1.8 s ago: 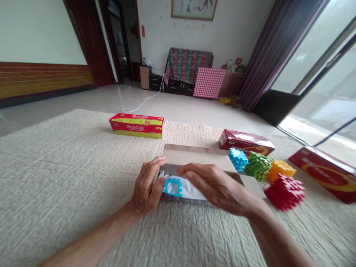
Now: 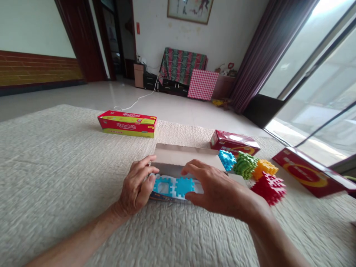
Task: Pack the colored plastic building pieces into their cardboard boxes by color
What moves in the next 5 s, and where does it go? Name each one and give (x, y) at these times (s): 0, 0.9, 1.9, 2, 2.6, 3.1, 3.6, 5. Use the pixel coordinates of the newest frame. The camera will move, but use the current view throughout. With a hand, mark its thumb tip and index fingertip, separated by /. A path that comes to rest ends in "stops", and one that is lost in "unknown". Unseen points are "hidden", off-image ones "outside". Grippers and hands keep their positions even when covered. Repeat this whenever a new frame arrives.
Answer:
blue tile with round hole: hidden (225, 156) (214, 183) (215, 183) (207, 190) stops
solid blue square tile: hidden hidden hidden hidden hidden (229, 159) (227, 159) (164, 185)
left hand: (151, 176)/(158, 173) (151, 179)/(158, 173) (151, 177)/(159, 173) (151, 177)/(158, 173) (150, 177)/(158, 173) (150, 178)/(153, 180) (151, 178)/(156, 179) (150, 176)/(157, 162)
right hand: (194, 192)/(183, 178) (237, 158)/(228, 145) (220, 196)/(211, 180) (220, 196)/(211, 180) (227, 174)/(222, 181) (236, 166)/(227, 153) (230, 161)/(223, 152) (183, 174)/(178, 181)

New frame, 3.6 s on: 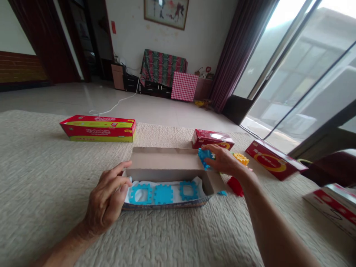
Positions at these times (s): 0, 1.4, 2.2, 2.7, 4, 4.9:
solid blue square tile: (205, 156) (138, 192) stops
blue open frame tile: hidden hidden hidden hidden (204, 156) (167, 187)
left hand: (124, 187)/(131, 188) (122, 185)/(130, 168) (122, 185)/(130, 168) unknown
right hand: (208, 158)/(201, 150) (158, 178)/(154, 186) (156, 184)/(153, 190) (154, 187)/(150, 193) (209, 156)/(201, 148) (173, 201)/(167, 185)

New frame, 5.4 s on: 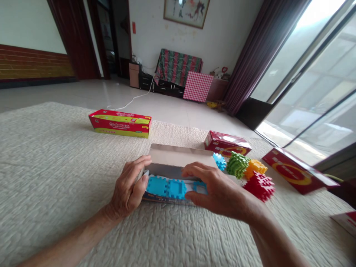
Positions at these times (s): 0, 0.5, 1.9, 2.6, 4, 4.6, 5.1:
solid blue square tile: hidden hidden (219, 159) (209, 184) (203, 190) stops
blue four-pane window tile: hidden hidden hidden hidden (218, 161) (178, 178) (157, 184)
right hand: (191, 192)/(184, 179) (192, 184)/(182, 190) (224, 164)/(212, 156) (217, 196)/(206, 180) (222, 167)/(212, 157) (186, 189)/(179, 172) (163, 188)/(157, 175)

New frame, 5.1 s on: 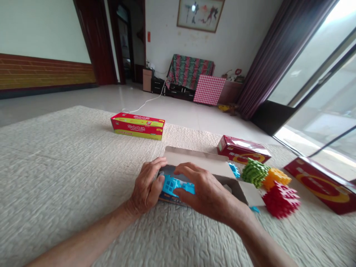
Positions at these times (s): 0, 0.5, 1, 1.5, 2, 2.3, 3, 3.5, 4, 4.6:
blue tile with arch opening: hidden hidden hidden hidden (233, 167) (233, 169) (233, 167) (205, 180) (192, 189) (193, 190)
right hand: (179, 190)/(174, 177) (181, 189)/(172, 194) (185, 184)/(175, 189) (245, 155)/(236, 150) (240, 173)/(227, 162) (239, 170)/(228, 162) (234, 170)/(227, 163) (211, 190)/(201, 174) (202, 195)/(191, 181) (206, 185)/(196, 188)

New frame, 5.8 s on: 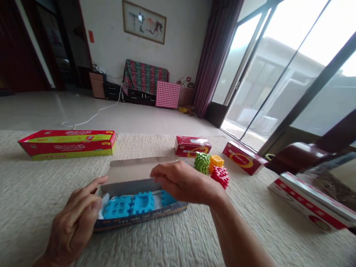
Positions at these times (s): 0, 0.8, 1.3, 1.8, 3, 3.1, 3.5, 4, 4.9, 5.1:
blue tile with arch opening: hidden (183, 168) (184, 168) (164, 195) (160, 203) (160, 202) (162, 200) stops
left hand: (98, 206)/(103, 206) (91, 204)/(101, 199) (89, 203)/(92, 211) (88, 203)/(92, 211) (88, 203)/(93, 212) (88, 203)/(92, 211) (88, 203)/(92, 213) (89, 204)/(93, 212) (86, 202)/(89, 209) (85, 203)/(89, 209)
right hand: (163, 179)/(154, 182) (188, 173)/(178, 162) (187, 168)/(179, 161) (166, 199)/(157, 186) (166, 192)/(164, 200) (167, 190)/(166, 199) (173, 190)/(172, 198) (172, 179)/(172, 187) (185, 173)/(178, 166) (185, 172)/(178, 166)

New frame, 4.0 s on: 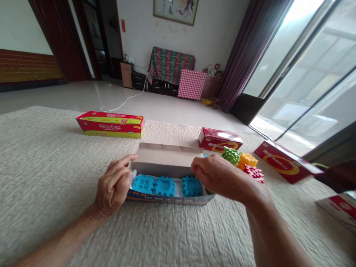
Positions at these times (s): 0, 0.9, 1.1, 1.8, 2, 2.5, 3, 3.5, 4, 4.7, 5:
blue four-pane window tile: hidden (206, 161) (207, 161) (213, 147) (198, 164) (194, 178) (188, 185) (186, 190) (189, 185) stops
left hand: (127, 176)/(130, 183) (125, 174)/(126, 180) (124, 174)/(126, 180) (125, 172)/(132, 165) stops
right hand: (202, 169)/(201, 177) (211, 166)/(203, 158) (211, 165)/(204, 158) (209, 155)/(207, 145) (198, 174)/(191, 161) (198, 186)/(186, 172) (201, 185)/(191, 174) (186, 183)/(177, 190) (203, 162)/(195, 166) (213, 166)/(201, 159) (210, 164)/(202, 159)

